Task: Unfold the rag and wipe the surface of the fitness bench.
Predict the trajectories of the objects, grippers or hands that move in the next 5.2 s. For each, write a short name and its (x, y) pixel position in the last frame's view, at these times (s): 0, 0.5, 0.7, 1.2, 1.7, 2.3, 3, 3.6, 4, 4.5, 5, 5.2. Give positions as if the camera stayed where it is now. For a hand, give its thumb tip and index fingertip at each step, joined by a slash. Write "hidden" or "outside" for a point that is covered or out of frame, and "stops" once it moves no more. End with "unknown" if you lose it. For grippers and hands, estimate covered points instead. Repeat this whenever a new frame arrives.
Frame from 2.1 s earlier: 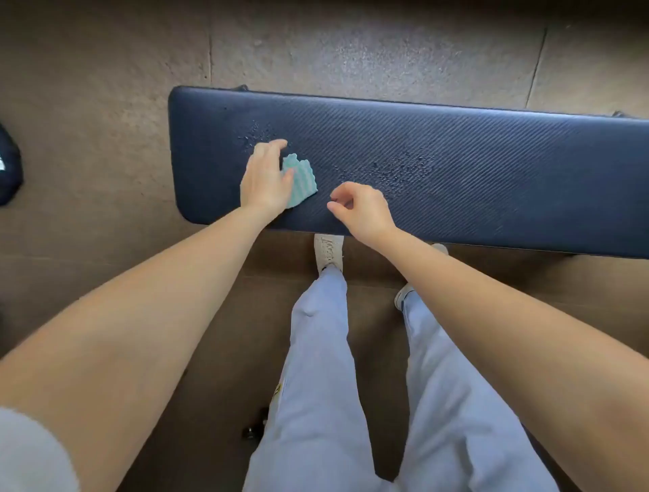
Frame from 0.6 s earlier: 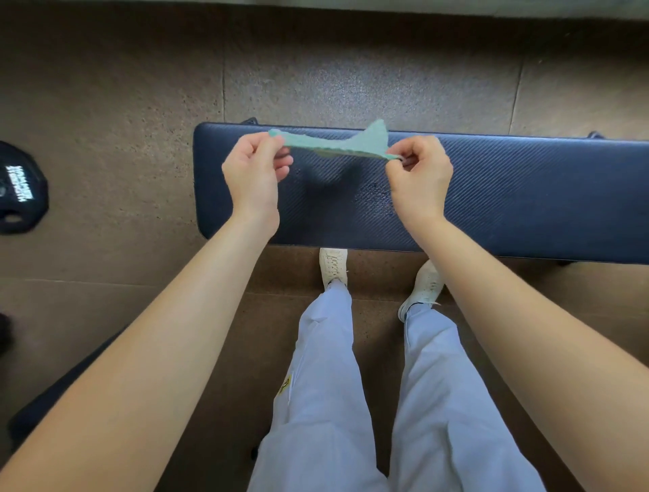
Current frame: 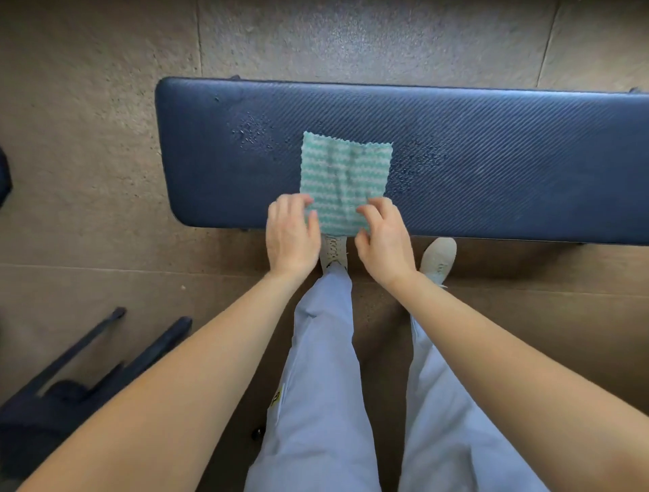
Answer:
green striped rag: (345, 183) (340, 156) (334, 111) (310, 178) (256, 115) (229, 195) (178, 123) (280, 197) (377, 129) (402, 194) (422, 193) (460, 143)
left hand: (309, 210)/(307, 202) (338, 169)/(331, 127) (331, 115)/(322, 69) (307, 207)/(290, 172) (251, 127)/(228, 91) (232, 231)/(210, 203) (175, 147)/(153, 114) (273, 232)/(265, 194) (364, 142)/(365, 100) (384, 219)/(389, 179) (406, 208)/(417, 174) (447, 151)/(460, 111)
right hand: (369, 232)/(365, 213) (342, 176)/(354, 137) (335, 123)/(349, 79) (316, 218)/(317, 176) (258, 137)/(260, 95) (238, 232)/(231, 197) (172, 133)/(166, 93) (279, 236)/(295, 206) (373, 142)/(403, 109) (393, 218)/(423, 187) (414, 205)/(444, 181) (463, 143)/(499, 116)

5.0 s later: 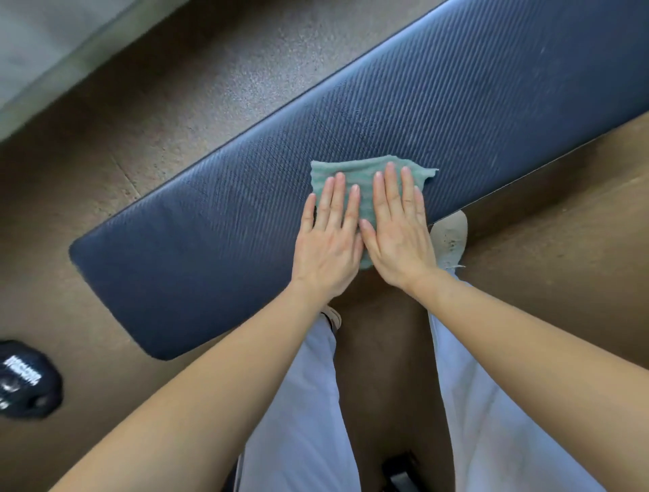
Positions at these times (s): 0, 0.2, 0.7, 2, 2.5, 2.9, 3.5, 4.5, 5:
green striped rag: (367, 201) (371, 128) (426, 190) (540, 134) outside (594, 41) outside outside outside
left hand: (359, 227)/(349, 186) (362, 146)/(348, 97) (416, 231)/(409, 182) (522, 186)/(530, 133) outside (573, 86)/(583, 26) outside outside outside
right hand: (367, 217)/(384, 174) (373, 127)/(394, 74) (429, 221)/(447, 172) (538, 183)/(560, 132) outside (585, 88)/(619, 30) outside outside outside

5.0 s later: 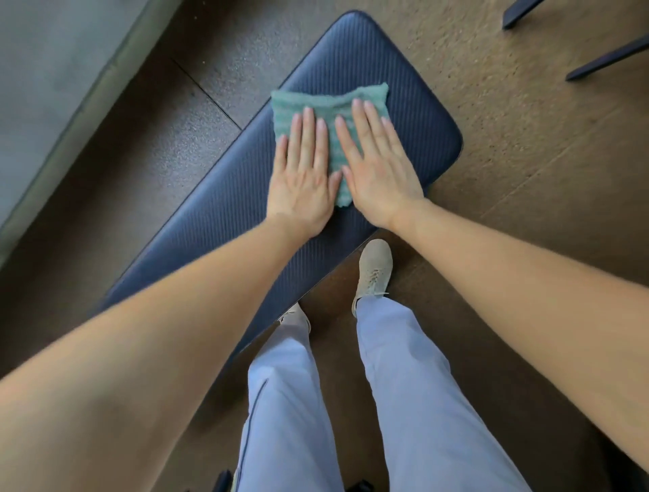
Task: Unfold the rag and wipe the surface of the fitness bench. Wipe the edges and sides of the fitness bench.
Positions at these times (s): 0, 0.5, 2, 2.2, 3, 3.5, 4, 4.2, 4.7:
green striped rag: (332, 137) (380, 169) (447, 128) (431, 126) (374, 216) (379, 206) (336, 247) (302, 283) (229, 354)
left hand: (335, 167)/(312, 123) (367, 198)/(360, 155) (456, 160)/(434, 102) (435, 177)/(430, 155) (335, 253)/(329, 258) (357, 219)/(382, 220) (310, 269)/(327, 261) (275, 306)/(290, 295) (208, 378)/(224, 363)
right hand: (347, 164)/(347, 115) (384, 200)/(394, 156) (458, 193)/(454, 187) (467, 94)/(471, 95) (378, 199)/(378, 202) (394, 190)/(391, 201) (346, 243)/(349, 236) (307, 279)/(313, 269) (228, 350)/(240, 338)

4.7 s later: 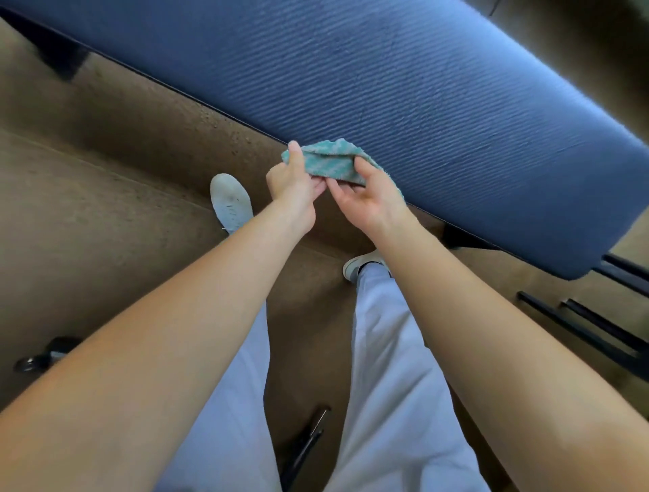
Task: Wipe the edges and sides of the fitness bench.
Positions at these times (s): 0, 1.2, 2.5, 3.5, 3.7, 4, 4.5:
green striped rag: (335, 162) (75, 29) outside outside outside outside outside
left hand: (295, 147)/(309, 157) (16, 5)/(74, 49) outside outside outside outside outside
right hand: (351, 162)/(346, 165) (110, 42)/outside outside outside outside outside outside

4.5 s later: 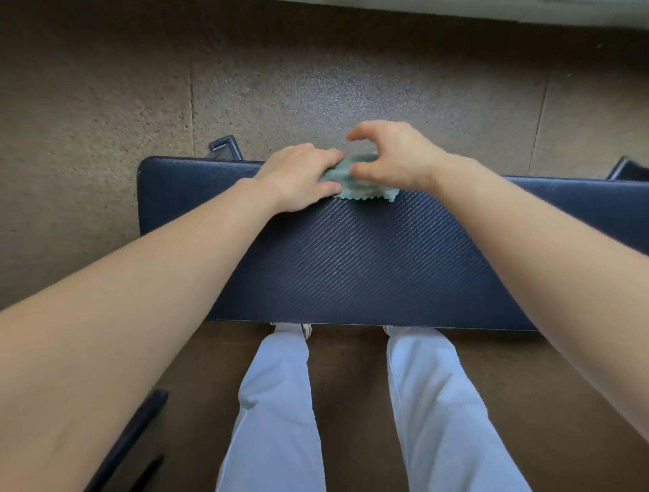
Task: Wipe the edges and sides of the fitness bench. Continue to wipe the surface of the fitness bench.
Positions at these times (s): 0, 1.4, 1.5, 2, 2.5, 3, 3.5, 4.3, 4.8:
green striped rag: (355, 180) (609, 190) (643, 193) outside outside outside outside outside outside
left hand: (339, 184)/(337, 162) (609, 196)/(588, 177) (642, 200)/(619, 179) outside outside outside outside outside outside
right hand: (349, 171)/(349, 140) outside/(625, 179) outside outside outside outside outside outside outside

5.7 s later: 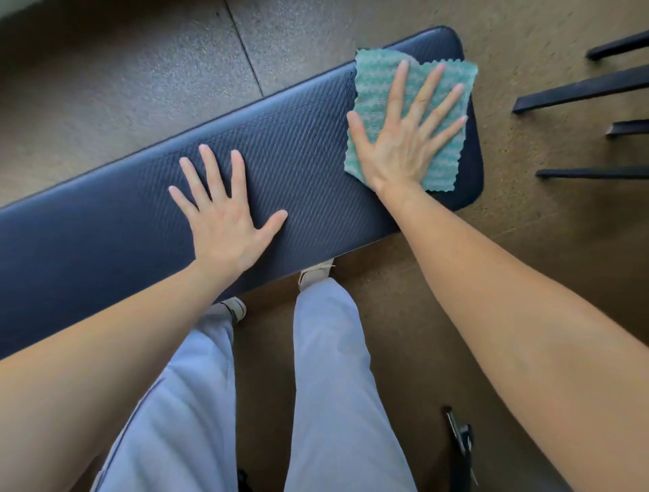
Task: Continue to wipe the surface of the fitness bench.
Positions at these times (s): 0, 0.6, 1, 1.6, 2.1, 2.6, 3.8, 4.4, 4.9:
green striped rag: (408, 120) (314, 180) (440, 166) (202, 252) (251, 149) (89, 234) (76, 314) (97, 232) outside
left hand: (281, 210)/(230, 156) (265, 244)/(219, 173) (267, 242)/(222, 174) (139, 292)/(92, 225) (124, 304)/(64, 232) (92, 318)/outside (32, 341)/outside outside outside
right hand: (354, 110)/(406, 74) (287, 201)/(286, 156) (423, 162)/(456, 134) (172, 281)/(162, 244) (222, 145)/(243, 103) (55, 264)/(42, 224) (62, 356)/(46, 328) (60, 237)/(65, 196) outside

